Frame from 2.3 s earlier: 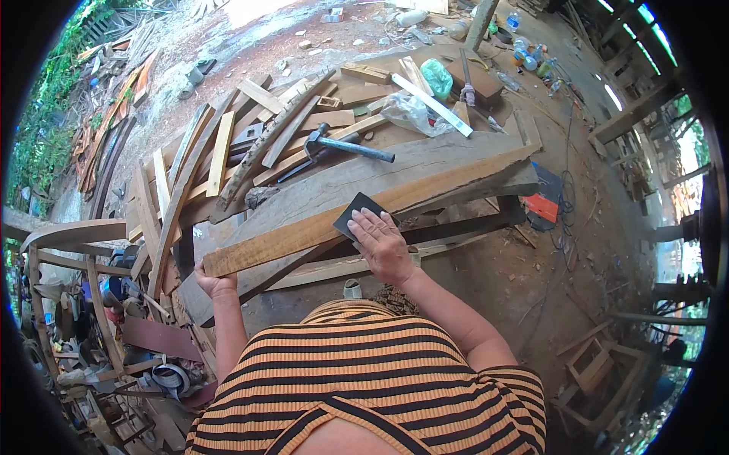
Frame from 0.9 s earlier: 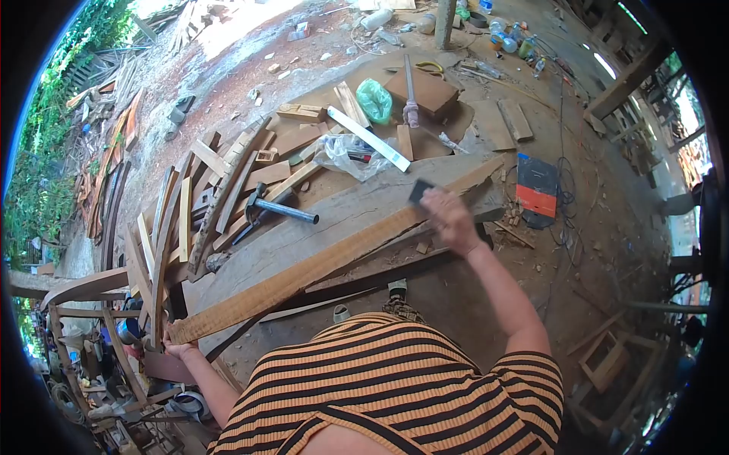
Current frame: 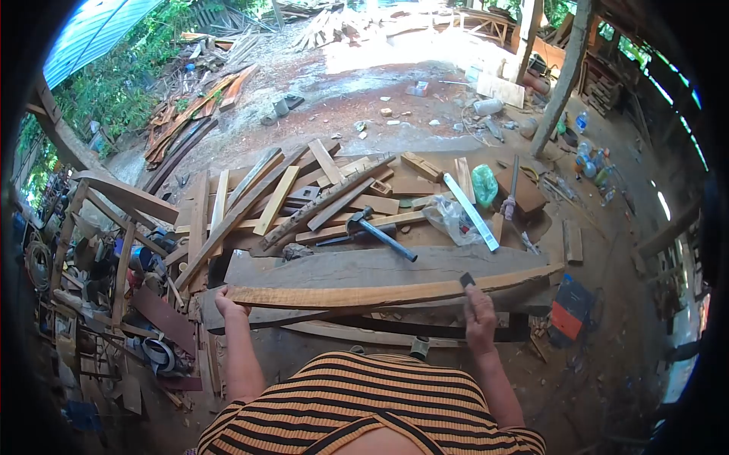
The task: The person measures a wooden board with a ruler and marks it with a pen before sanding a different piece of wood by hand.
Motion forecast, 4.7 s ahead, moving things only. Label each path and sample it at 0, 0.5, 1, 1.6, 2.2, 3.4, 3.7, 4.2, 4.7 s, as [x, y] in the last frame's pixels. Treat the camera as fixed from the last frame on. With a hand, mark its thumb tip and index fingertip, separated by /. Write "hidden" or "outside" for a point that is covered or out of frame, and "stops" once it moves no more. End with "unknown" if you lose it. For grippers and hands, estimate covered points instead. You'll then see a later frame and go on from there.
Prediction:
long light-brown wooden board: [393, 293] [350, 293] [360, 296] [390, 287] [400, 286] [418, 289] [415, 289] [410, 289] [417, 294]
black sanding block: [469, 284] [467, 271] [332, 303] [363, 298] [420, 278] [536, 251] [535, 255] [504, 275] [516, 259]
left hand: [222, 284]/[229, 281] [231, 290]/[235, 297] [231, 295]/[237, 294] [233, 288]/[237, 289] [232, 282]/[237, 283] [219, 290]/[223, 291] [212, 293]/[215, 293] [212, 294]/[214, 295] [218, 304]/[218, 301]
right hand: [465, 306]/[466, 291] [459, 281]/[463, 271] [331, 322]/[327, 306] [361, 317]/[358, 300] [415, 296]/[416, 280] [528, 261]/[531, 253] [531, 270]/[533, 258] [508, 287]/[509, 274] [510, 275]/[515, 262]

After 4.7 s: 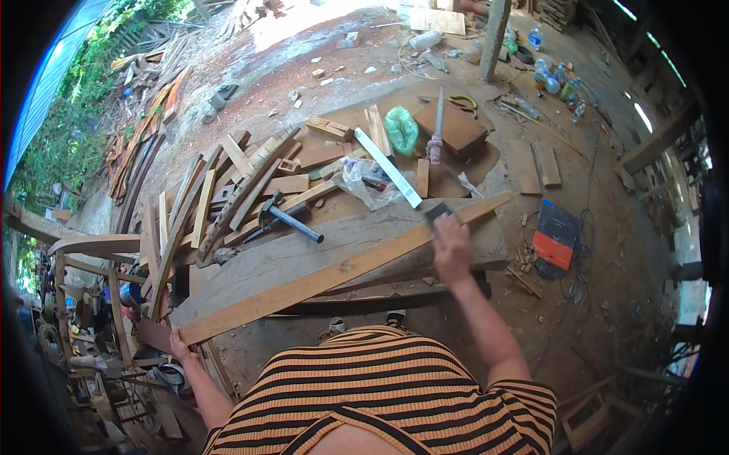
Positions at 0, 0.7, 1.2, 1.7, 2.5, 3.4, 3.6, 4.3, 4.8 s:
long light-brown wooden board: [358, 264] [349, 265] [312, 283] [282, 293] [255, 308] [264, 308] [265, 310] [259, 313] [261, 315]
black sanding block: [440, 216] [368, 258] [384, 240] [349, 255] [281, 288] [302, 286] [255, 306] [337, 267] [211, 332]
left hand: [173, 325]/[174, 322] [186, 319]/[187, 318] [192, 322]/[194, 324] [193, 321]/[197, 321] [196, 324]/[204, 321] [202, 328]/[207, 323] stops
right hand: [436, 237]/[438, 219] [370, 281]/[367, 262] [374, 253]/[379, 240] [345, 268]/[348, 255] [282, 301]/[281, 286] [299, 293]/[301, 281] [254, 313]/[256, 301] [328, 272]/[335, 262] [220, 342]/[214, 333]

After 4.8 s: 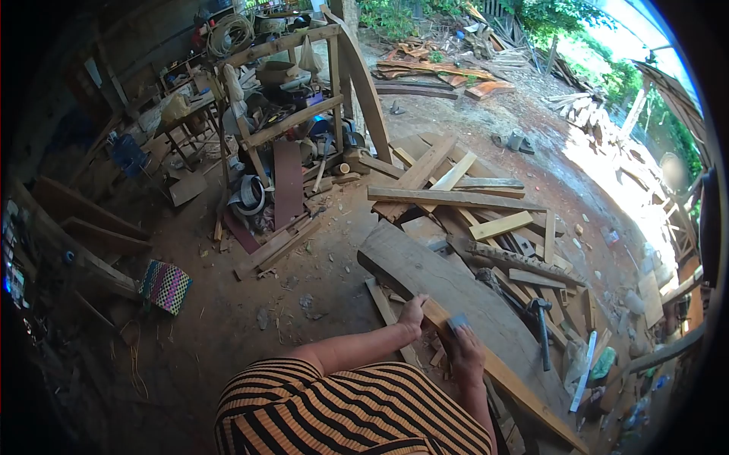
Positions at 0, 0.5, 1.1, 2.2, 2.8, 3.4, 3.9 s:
black sanding block: [459, 326] [481, 348] [493, 354] [542, 404] [459, 326] [465, 335] [536, 389]
right hand: [455, 342]/[459, 329] [470, 356]/[477, 346] [482, 360]/[488, 351] [539, 401]/[542, 399] [455, 342]/[457, 329] [452, 343]/[456, 330] [528, 390]/[535, 384]

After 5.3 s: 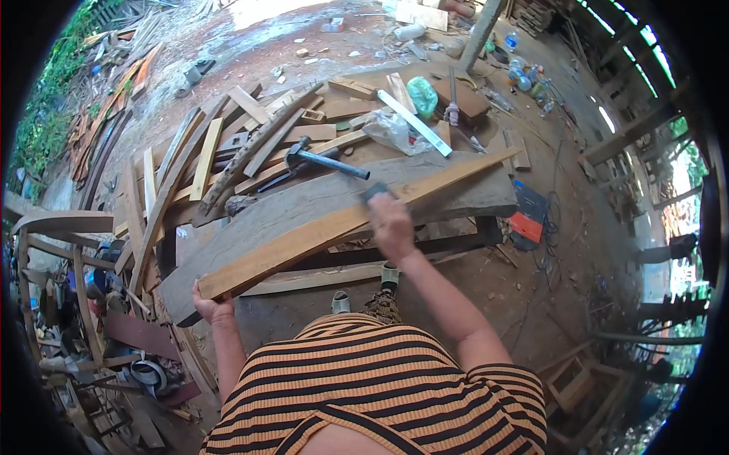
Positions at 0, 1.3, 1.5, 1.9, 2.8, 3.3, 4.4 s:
long light-brown wooden board: [359, 214] [370, 224] [363, 222] [344, 228] [333, 234] [348, 224] [375, 223]
black sanding block: [378, 197] [506, 152] [483, 161] [339, 225] [430, 183] [421, 182] [452, 172]
left hand: [192, 282]/[200, 276] [176, 302]/[184, 290] [177, 300]/[186, 288] [190, 299]/[199, 288] [194, 295]/[202, 288] [194, 294]/[201, 287] [182, 308]/[188, 299]
right hand: [375, 211]/[374, 208] [500, 155]/[502, 153] [479, 169]/[482, 163] [343, 244]/[339, 228] [414, 194]/[414, 186] [422, 199]/[418, 188] [462, 185]/[456, 174]

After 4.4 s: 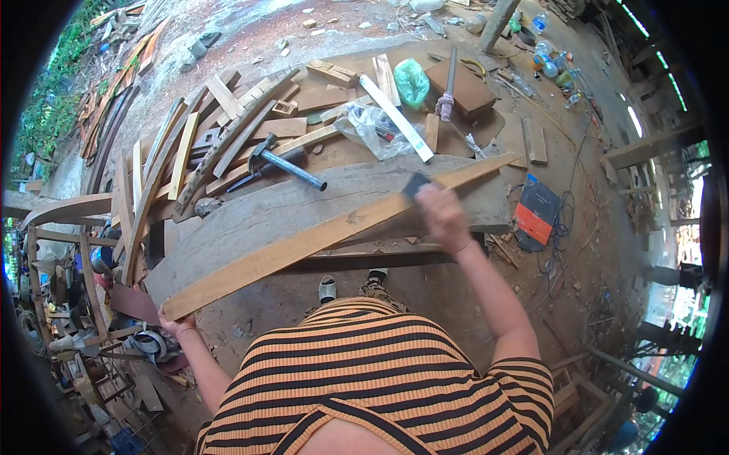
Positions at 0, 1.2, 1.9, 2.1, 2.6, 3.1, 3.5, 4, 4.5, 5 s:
long light-brown wooden board: [349, 224] [346, 217] [311, 237] [302, 241] [301, 242] [301, 245] [294, 247] [276, 256] [260, 270] [258, 269]
black sanding block: [419, 190] [389, 240] [250, 269] [285, 236] [268, 257] [242, 281] [346, 205] [334, 219] [170, 312] [321, 233]
left hand: [159, 306]/[164, 297] [167, 298]/[176, 296] [168, 299]/[173, 292] [168, 298]/[173, 291] [171, 296]/[176, 290] [174, 297]/[178, 290] [174, 295]/[177, 288] [173, 297]/[178, 289] [176, 308]/[180, 298] [180, 299]/[185, 292]
right hand: [430, 207]/[424, 194] [393, 251]/[393, 240] [263, 281]/[257, 267] [294, 254]/[288, 242] [278, 273]/[272, 260] [254, 292]/[245, 278] [337, 224]/[339, 208] [325, 237]/[326, 222] [178, 327]/[168, 318] [321, 248]/[311, 234]

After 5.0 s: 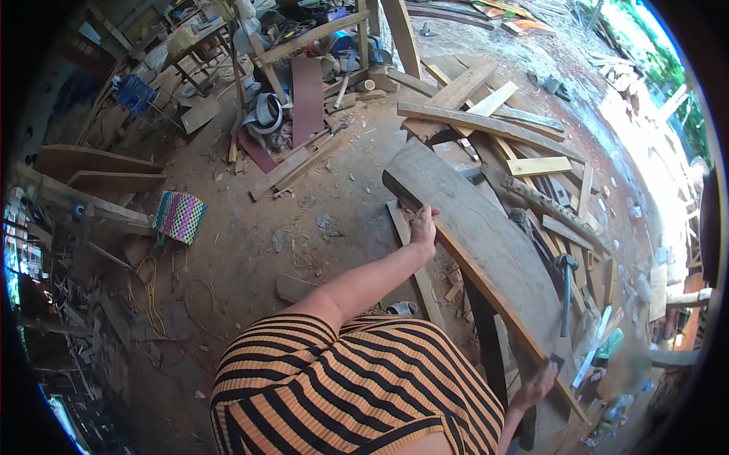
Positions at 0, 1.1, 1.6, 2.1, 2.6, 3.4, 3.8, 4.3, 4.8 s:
long light-brown wooden board: [503, 311] [509, 299] [511, 298] [527, 323] [538, 344] [553, 372] stops
black sanding block: [554, 364] [563, 373] [563, 373] [559, 359] [580, 394] [569, 398] [587, 412] [588, 426] [585, 429]
left hand: [424, 205]/[433, 210] [466, 212]/[455, 198] [513, 337]/[528, 320] [531, 347]/[535, 339] [533, 349]/[537, 341] [537, 351]/[540, 345] stops
right hand: [542, 366]/[548, 354] [555, 376]/[561, 371] [554, 376]/[561, 371] [549, 365]/[557, 357] [570, 398]/[578, 392] [561, 407]/[570, 400] [576, 416]/[583, 412] [580, 424]/[586, 423] [576, 424]/[583, 423]

